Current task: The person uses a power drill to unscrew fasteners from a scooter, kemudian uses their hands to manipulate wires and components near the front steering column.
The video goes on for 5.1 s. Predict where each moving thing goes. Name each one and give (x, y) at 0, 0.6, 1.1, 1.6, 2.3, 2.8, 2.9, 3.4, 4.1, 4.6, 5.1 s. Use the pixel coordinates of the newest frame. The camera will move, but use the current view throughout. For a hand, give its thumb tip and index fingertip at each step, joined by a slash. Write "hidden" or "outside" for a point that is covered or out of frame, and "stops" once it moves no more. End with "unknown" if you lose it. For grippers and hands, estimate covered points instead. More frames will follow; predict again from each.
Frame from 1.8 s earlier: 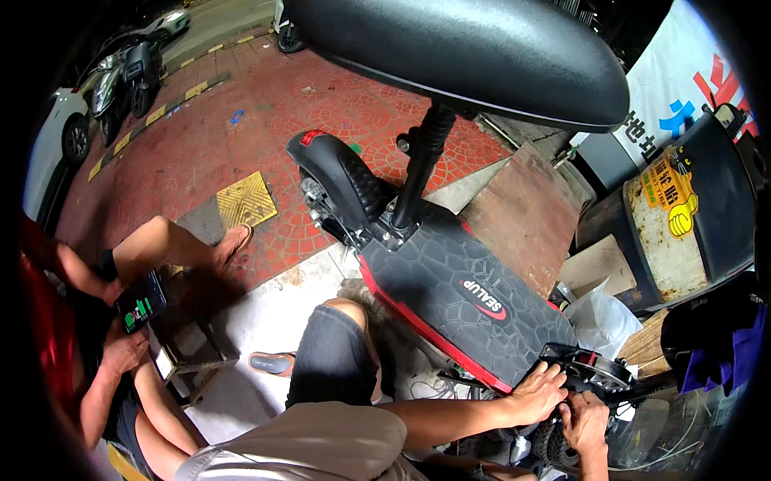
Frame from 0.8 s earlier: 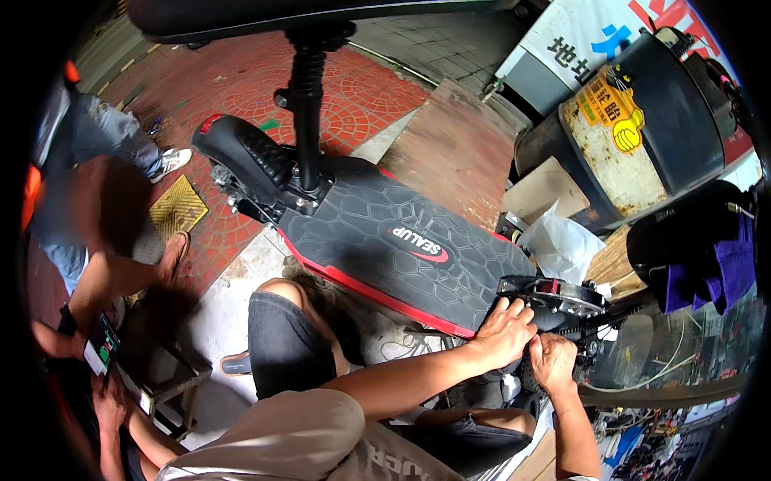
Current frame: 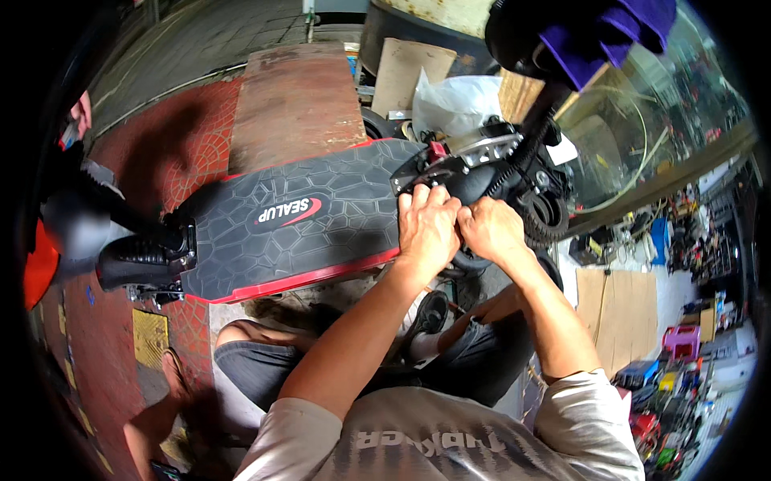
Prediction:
thin metal wire piece: hidden hidden hidden (464, 198) (389, 235) (378, 218) (376, 215) (356, 230) (348, 232) stops
left hand: (457, 212)/(453, 211) (451, 206)/(454, 205) (447, 246)/(455, 225) (441, 257)/(449, 236) (289, 121)/(284, 120) (339, 120)/(341, 120) (351, 147)/(351, 149) (341, 233)/(353, 231) (337, 236)/(348, 237) (336, 239)/(350, 245) (331, 238)/(343, 246)
right hand: (464, 208)/(477, 225) (461, 206)/(469, 213) (518, 182)/(511, 199) (473, 197)/(482, 210) (394, 244)/(394, 237) (382, 228)/(376, 213) (382, 225)/(371, 214) (366, 210)/(356, 205) (356, 220)/(355, 216) (362, 225)/(362, 227) (361, 226)/(360, 231)

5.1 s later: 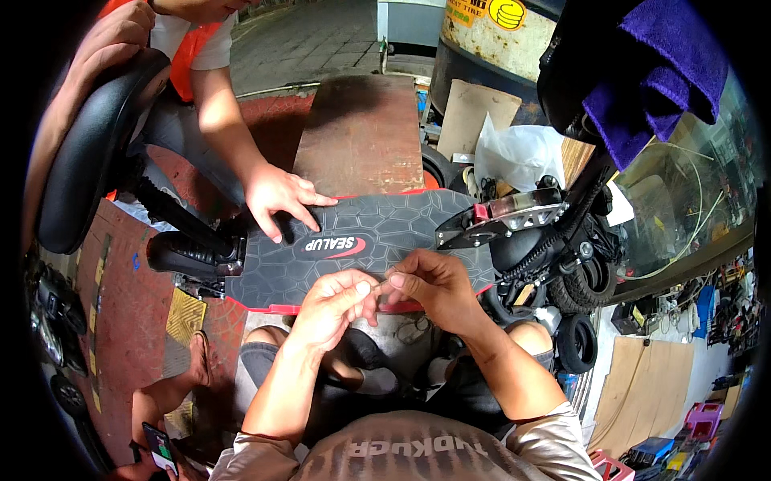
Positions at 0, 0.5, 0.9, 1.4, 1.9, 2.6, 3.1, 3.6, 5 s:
thin metal wire piece: (379, 285) (392, 286) (387, 286) (386, 280) (400, 266) (404, 266) (429, 264) (516, 250) (480, 194)
left hand: (364, 283)/(375, 291) (378, 282)/(386, 280) (369, 277)/(378, 272) (371, 261)/(377, 251) (387, 255)/(391, 242) (397, 248)/(410, 241) (429, 196)/(440, 190) (466, 208)/(478, 203) (463, 203)/(465, 200)
right hand: (393, 278)/(392, 281) (404, 284)/(402, 283) (403, 288)/(393, 287) (395, 293)/(389, 283) (402, 286)/(399, 275) (409, 284)/(408, 271) (431, 288)/(432, 276) (521, 265)/(521, 264) (499, 175)/(499, 181)

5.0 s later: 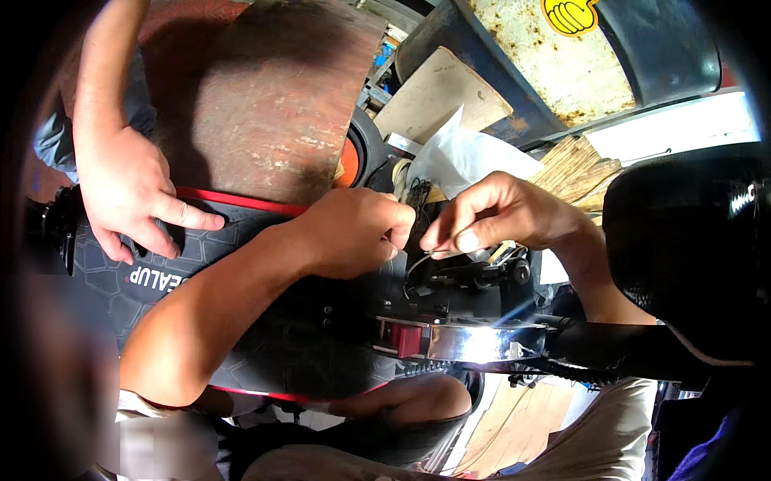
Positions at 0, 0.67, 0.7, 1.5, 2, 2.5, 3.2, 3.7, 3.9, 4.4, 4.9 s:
thin metal wire piece: (420, 260) (416, 260) (416, 261) (407, 264) (407, 270) (410, 272) (411, 265) hidden hidden hidden hidden
left hand: (387, 246)/(390, 242) (389, 254)/(396, 251) (386, 254)/(392, 251) (369, 260)/(380, 256) (369, 264)/(382, 258) (382, 263)/(388, 262) (382, 258)/(388, 253) (385, 259)/(389, 257) (384, 254)/(395, 251) (385, 255)/(394, 257) (388, 250)/(397, 252)
right hand: (464, 243)/(459, 249) (454, 246)/(449, 252) (452, 247)/(448, 253) (416, 252)/(412, 256) (409, 249)/(407, 261) (435, 245)/(416, 255) (422, 252)/(420, 259) (437, 240)/(420, 255) (444, 256)/(419, 252) (444, 259)/(430, 250) (444, 237)/(429, 251)

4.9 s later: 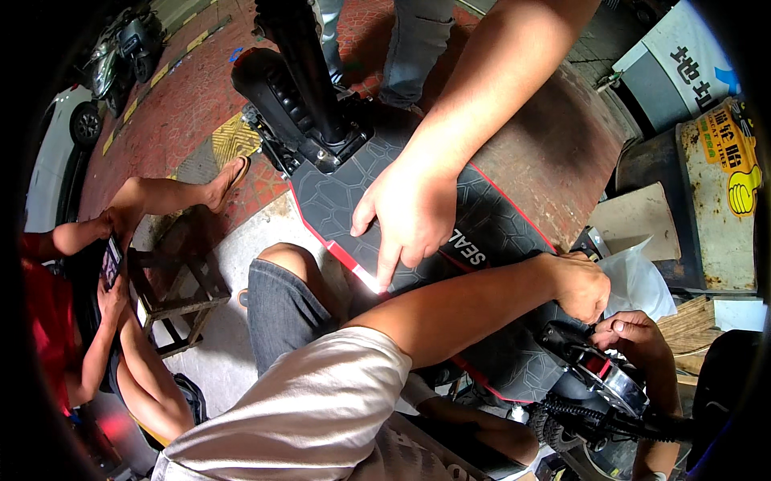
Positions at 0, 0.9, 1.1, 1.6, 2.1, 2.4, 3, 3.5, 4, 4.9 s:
right hand: (618, 326)/(601, 330) (617, 318)/(600, 327) (619, 328)/(600, 328) (610, 334)/(605, 331) (616, 332)/(601, 329) (608, 337)/(600, 330) (611, 332)/(594, 329) (604, 347)/(594, 333) (608, 323)/(595, 331) (602, 345)/(600, 334)

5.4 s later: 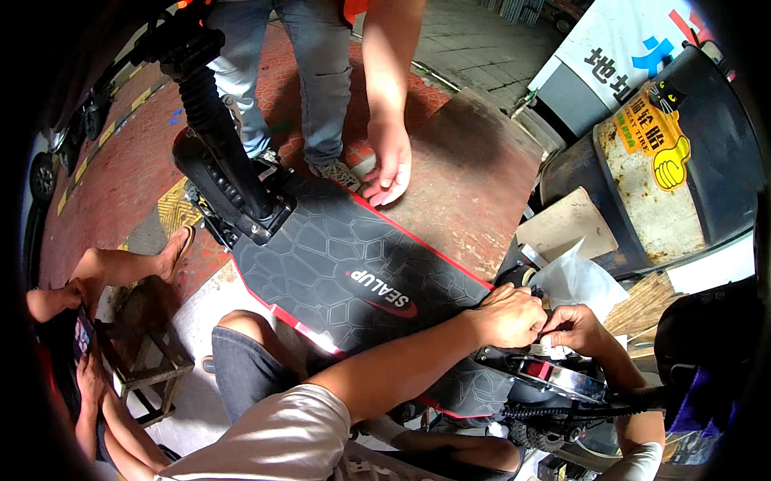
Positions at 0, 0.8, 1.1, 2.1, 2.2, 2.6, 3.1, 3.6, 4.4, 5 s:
left hand: (530, 335)/(527, 329) (533, 334)/(532, 325) (533, 332)/(534, 322) (532, 323)/(517, 313) (536, 324)/(515, 311) (526, 298)/(503, 285) (492, 297)/(493, 285) (483, 295)/(503, 288) (495, 311)/(510, 294) (522, 306)/(508, 287)
right hand: (544, 342)/(547, 337) (542, 332)/(549, 339) (537, 355)/(539, 342) (649, 375)/(650, 366) (646, 411)/(642, 405) (595, 403)/(593, 399) stops

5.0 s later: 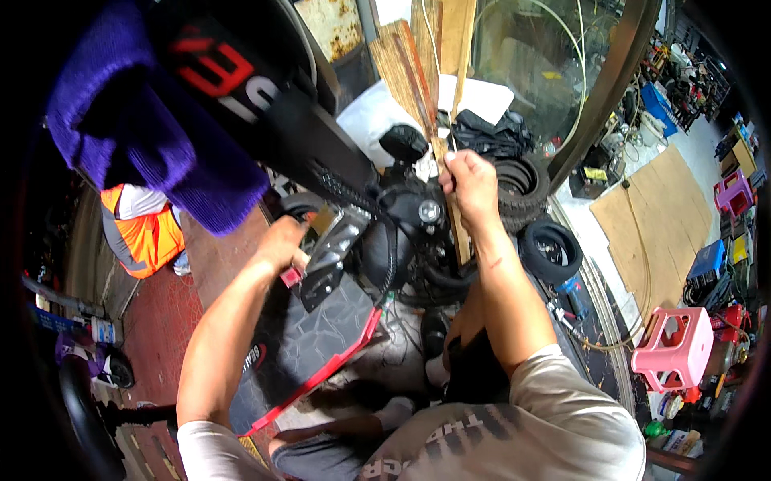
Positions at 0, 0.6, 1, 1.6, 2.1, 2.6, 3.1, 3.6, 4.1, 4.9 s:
handheld tool with silver metal barrel: hidden hidden hidden hidden (590, 301) (574, 322) (571, 309) (565, 330) (527, 376) (526, 384)
left hand: (313, 235)/(304, 238) (226, 219)/(232, 263) (389, 313)/(373, 349) (255, 292)/(258, 279) (303, 299)/(287, 271) (333, 288)/(300, 255) (318, 290)/(292, 261) (518, 377)/(503, 360) (490, 404)/(465, 398) (493, 396)/(482, 387)
right hand: (448, 156)/(441, 164) (449, 152)/(441, 157) (415, 333)/(422, 326) (588, 295)/(588, 298) (587, 298)/(588, 300) (574, 336)/(580, 328) (573, 319)/(583, 323) (553, 337)/(559, 320) (522, 384)/(520, 365) (518, 396)/(524, 387)

